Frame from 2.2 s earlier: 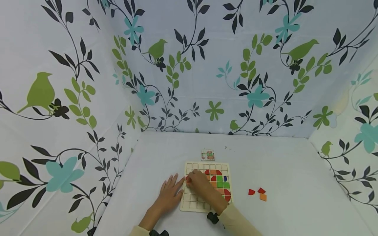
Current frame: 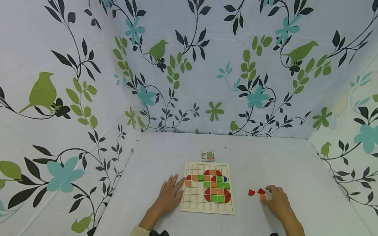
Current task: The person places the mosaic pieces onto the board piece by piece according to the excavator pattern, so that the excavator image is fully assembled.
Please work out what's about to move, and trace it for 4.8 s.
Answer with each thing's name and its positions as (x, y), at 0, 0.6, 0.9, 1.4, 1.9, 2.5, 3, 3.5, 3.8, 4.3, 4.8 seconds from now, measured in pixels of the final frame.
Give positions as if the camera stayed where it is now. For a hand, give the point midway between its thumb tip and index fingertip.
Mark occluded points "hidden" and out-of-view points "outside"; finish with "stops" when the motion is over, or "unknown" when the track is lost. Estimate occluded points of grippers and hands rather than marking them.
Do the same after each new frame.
orange square tile: (263, 197) (258, 196) (253, 191) (215, 183) (188, 186) (187, 189) stops
red quarter-circle tile: (251, 193) (251, 193) (251, 193) (251, 193) (251, 193) (251, 193) (251, 193) (245, 188) (247, 188) (244, 191) (244, 188)
right hand: (258, 193) (253, 196) (249, 191) (212, 182) (185, 187) (183, 191) (198, 184) (238, 186) (239, 188) stops

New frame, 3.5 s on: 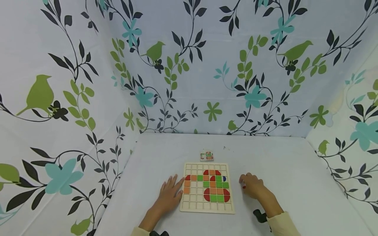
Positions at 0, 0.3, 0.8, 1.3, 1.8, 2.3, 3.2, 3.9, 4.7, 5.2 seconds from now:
red quarter-circle tile: (244, 187) (245, 187) (243, 190) (243, 187) (229, 176) (190, 192) (186, 196) stops
right hand: (237, 185) (239, 187) (238, 189) (238, 188) (224, 176) (186, 193) (182, 198) (182, 198) (251, 186) (251, 185)

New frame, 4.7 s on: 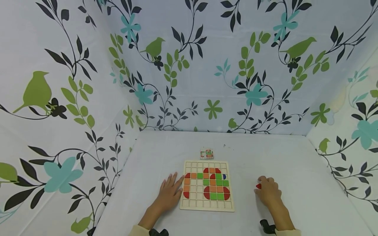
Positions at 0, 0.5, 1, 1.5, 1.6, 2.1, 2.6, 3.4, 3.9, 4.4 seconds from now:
red quarter-circle tile: (259, 186) (253, 185) (251, 184) (247, 188) (247, 188) (238, 179) (201, 187) (194, 195) stops
right hand: (251, 184) (251, 183) (246, 185) (242, 188) (242, 188) (233, 180) (196, 188) (190, 195) (190, 194) unknown

